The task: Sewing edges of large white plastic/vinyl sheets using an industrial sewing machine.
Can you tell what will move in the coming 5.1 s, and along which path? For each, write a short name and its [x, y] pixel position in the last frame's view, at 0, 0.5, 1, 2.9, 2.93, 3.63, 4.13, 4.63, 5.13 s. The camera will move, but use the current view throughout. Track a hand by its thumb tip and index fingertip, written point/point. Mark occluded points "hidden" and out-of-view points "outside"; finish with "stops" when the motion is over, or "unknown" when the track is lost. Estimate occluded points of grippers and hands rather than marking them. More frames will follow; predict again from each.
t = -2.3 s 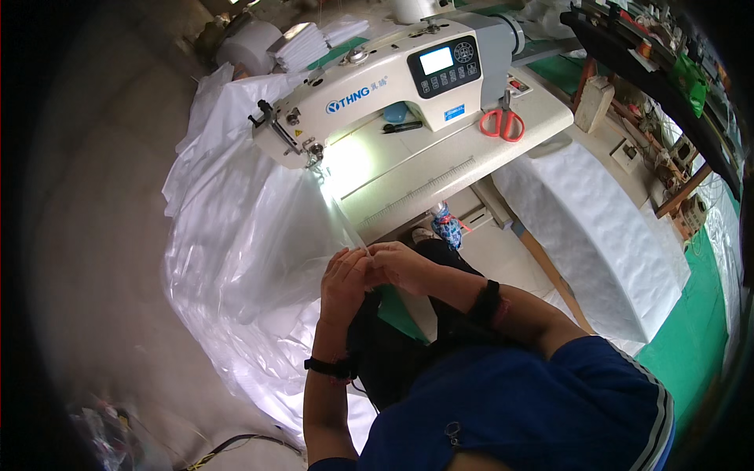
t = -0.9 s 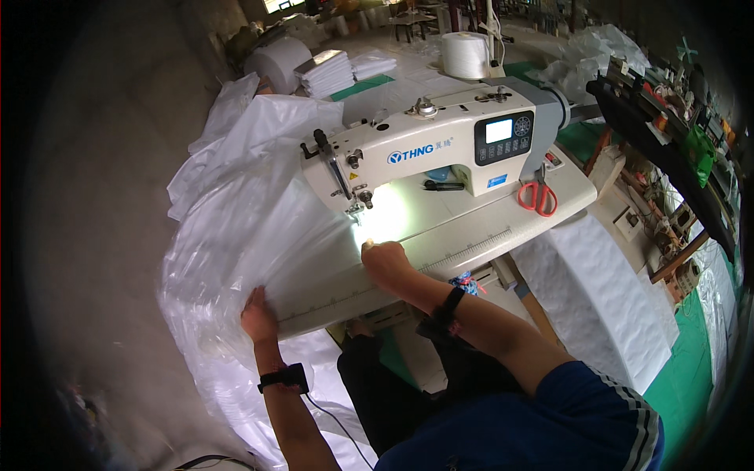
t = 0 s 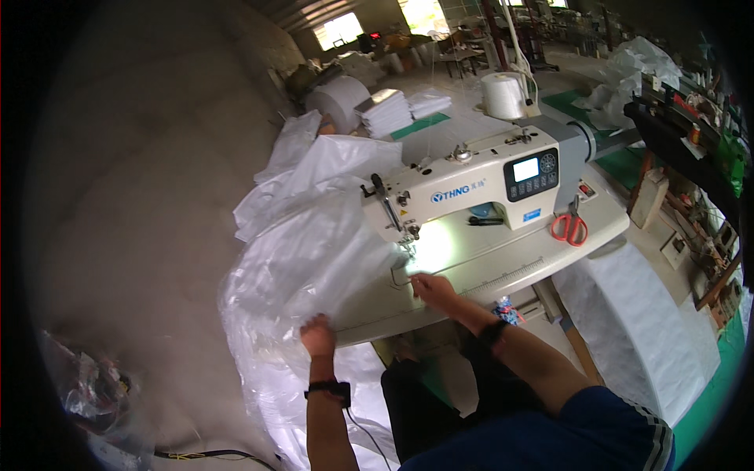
large translucent plastic bag: [312, 265] [319, 338] [351, 349] [454, 307] stops
white woven plastic sheet: [630, 324] [630, 324] [630, 324] [661, 326] [660, 324] [657, 326] [651, 318] [654, 316] [576, 240]
left hand: [323, 322]/[323, 321] [421, 365]/[399, 340] [299, 394]/[302, 392] [314, 309]/[314, 302] [331, 318]/[332, 311] [530, 380]/[532, 374] [528, 378]/[529, 373] [527, 378]/[529, 373] [523, 309]/[519, 309]
right hand: [414, 283]/[410, 281] [433, 395]/[420, 388] [484, 354]/[480, 360] [665, 401]/[667, 404] [666, 403]/[667, 407] [678, 407]/[676, 408] [676, 395]/[676, 400] [682, 355]/[688, 350] [524, 348]/[532, 304]

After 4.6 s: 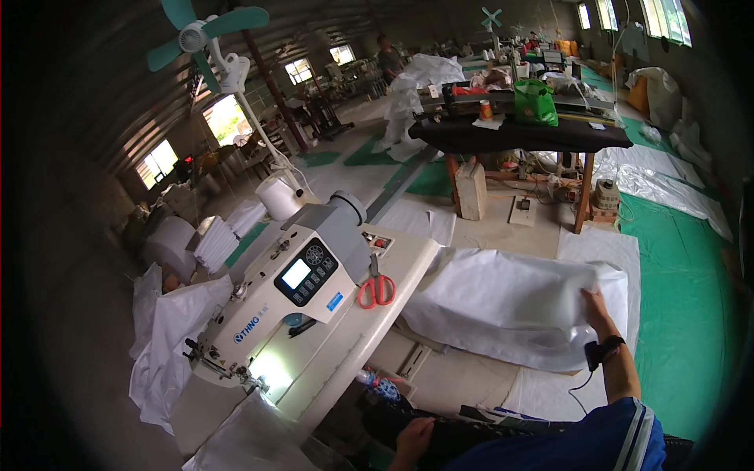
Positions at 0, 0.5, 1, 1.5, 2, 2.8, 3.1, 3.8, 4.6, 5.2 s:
white woven plastic sheet: [512, 300] [360, 318] [423, 401] [332, 418] [266, 427] outside [127, 463] outside outside outside
white woven plastic sheet: hidden [413, 276] [445, 342] [503, 296] [516, 321] [502, 326] [505, 328] [483, 325] stops
left hand: [433, 424]/[432, 419] [365, 387]/[364, 388] [349, 406]/[358, 410] [182, 446]/[185, 436] [162, 426]/[164, 422] unknown
right hand: [581, 291]/[584, 281] [397, 412]/[375, 376] [377, 389]/[385, 393] [594, 243]/[589, 242] [613, 202]/[621, 205] [517, 372]/[500, 361] [510, 363]/[492, 352] outside/[253, 453] [320, 456]/[307, 453] outside

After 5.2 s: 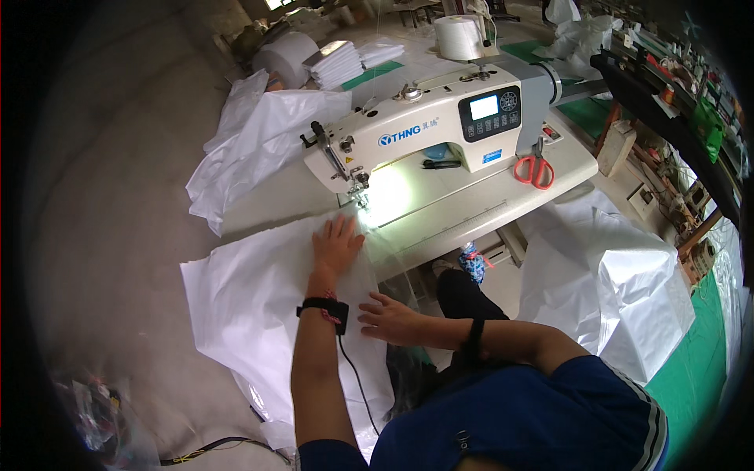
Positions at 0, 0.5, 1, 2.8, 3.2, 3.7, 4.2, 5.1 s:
large translucent plastic bag: [395, 288] [395, 275] [390, 275] [275, 408] [281, 419] [277, 413] [281, 406] [277, 407]
white woven plastic sheet: [283, 318] [300, 322] [298, 318] [321, 331] [333, 326] [324, 326] [319, 325] [310, 323]
left hand: [362, 238]/[352, 219] [358, 237]/[355, 223] [355, 214]/[344, 210] [363, 210]/[363, 217] [361, 206]/[364, 209] [366, 210]/[361, 217] [370, 229]/[368, 217] [361, 224]/[361, 217]
right hand: [378, 334]/[367, 328] [397, 336]/[385, 328] [394, 339]/[384, 329] [419, 340]/[423, 333] [369, 216]/[371, 224] [374, 240]/[373, 234] [372, 241]/[372, 238] [377, 248]/[378, 237]

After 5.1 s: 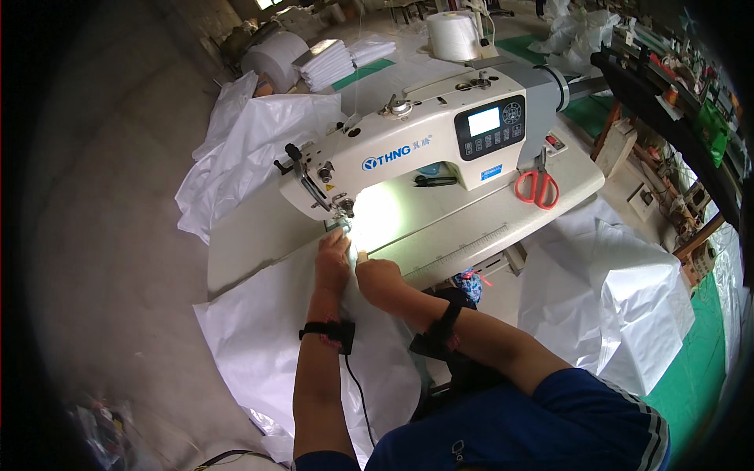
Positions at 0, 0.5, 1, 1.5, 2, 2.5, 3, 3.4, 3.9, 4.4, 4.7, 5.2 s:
large translucent plastic bag: [273, 436] [286, 451] [285, 448] [285, 443] [289, 446] [282, 435] [385, 366] [379, 340] [260, 430] [254, 432] [257, 433] [263, 441]
white woven plastic sheet: [300, 353] [294, 349] [294, 347] [292, 345] [296, 344] [288, 333] [283, 329] [277, 332] [285, 335] [290, 341] [293, 341] [287, 343]
black thread snips: [436, 180] [436, 180] [436, 180] [436, 180] [436, 180] [436, 180] [436, 180] [432, 180] [359, 237] [353, 228] [352, 229] [435, 182]
left hand: [349, 247]/[350, 239] [368, 260]/[362, 249] [366, 258]/[361, 247] [364, 256]/[360, 246] [363, 270]/[360, 257] [356, 253]/[353, 242] [351, 245]/[349, 238] [333, 227]/[329, 222] [343, 232]/[340, 229] [343, 232]/[341, 235] [339, 231]/[335, 232] [308, 302]/[304, 293]
right hand: [367, 274]/[368, 262] [378, 297]/[378, 280] [367, 207]/[365, 202] [357, 197]/[364, 213] [360, 200]/[364, 210] [360, 246]/[362, 243] [392, 218]/[393, 209] [432, 202]/[433, 192] [372, 248]/[375, 242] [363, 241]/[363, 236] [364, 242]/[363, 236] [438, 216]/[438, 206]

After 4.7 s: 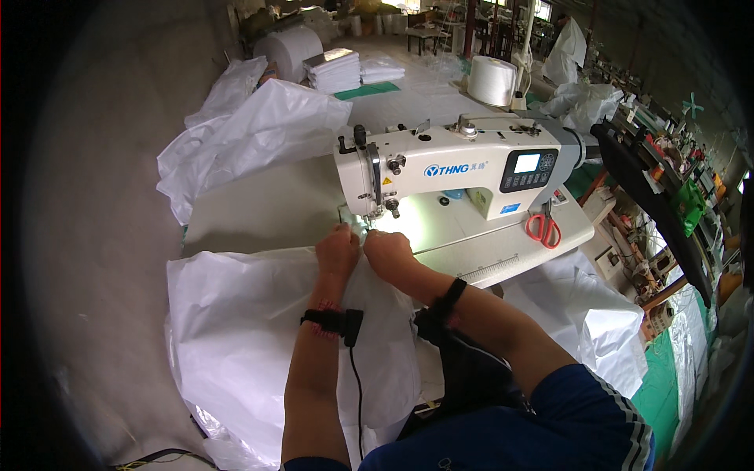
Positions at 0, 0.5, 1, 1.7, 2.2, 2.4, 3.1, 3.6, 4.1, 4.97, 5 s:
large translucent plastic bag: [236, 445] [243, 455] [266, 428] [289, 398] [334, 456] outside outside outside outside outside outside
white woven plastic sheet: [277, 341] [284, 342] [295, 308] [242, 277] [269, 322] [270, 338] [274, 343] [274, 339] [267, 329] [260, 315] [260, 312]
black thread snips: [369, 233] [459, 207] stops
left hand: [352, 232]/[346, 233] [318, 299]/[315, 288] [286, 387]/[265, 374] [219, 302]/[219, 286] [247, 393]/[231, 378] [337, 396]/[315, 378] [301, 405]/[289, 399] [275, 401]/[268, 393] [264, 403]/[272, 391] [280, 400]/[283, 386] [280, 401]/[284, 387]
right hand: [378, 250]/[377, 243] [457, 238]/[458, 228] [343, 330]/[341, 329] [268, 350]/[256, 326] [391, 346]/[369, 361] [365, 372]/[360, 373] [324, 423]/[319, 425] [284, 420]/[285, 416] [281, 447]/[280, 433] [289, 404]/[288, 395] [286, 409]/[286, 398]

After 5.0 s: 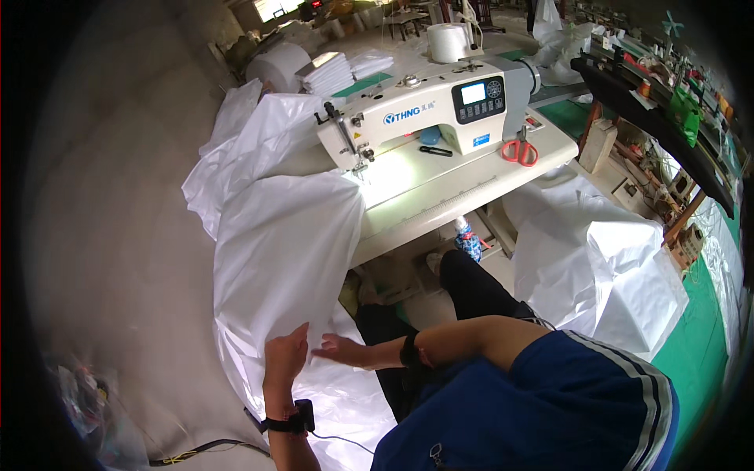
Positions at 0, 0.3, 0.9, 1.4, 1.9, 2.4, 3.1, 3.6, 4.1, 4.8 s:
large translucent plastic bag: [342, 412] [342, 412] [353, 419] [316, 435] [313, 431] [291, 410] [276, 389] [275, 374] [331, 370] hidden
white woven plastic sheet: [283, 265] [285, 266] [289, 277] [311, 293] [316, 293] [307, 271] [304, 267] [309, 255] [308, 248] [293, 221]
left hand: [304, 338]/[306, 325] [307, 339]/[310, 329] [338, 347]/[334, 341] [414, 348]/[409, 348] [432, 341]/[426, 343] [415, 306]/[413, 308] [365, 214]/[368, 203] [307, 265]/[294, 255] [299, 234]/[288, 223] [289, 274]/[284, 263]
right hand: [312, 352]/[316, 347] [308, 367]/[320, 364] [341, 394]/[341, 395] [382, 225]/[387, 220] [386, 238]/[380, 220] [388, 245]/[388, 220] [398, 243]/[392, 221] [385, 230]/[383, 210] [367, 207]/[370, 202] [327, 272]/[328, 281]

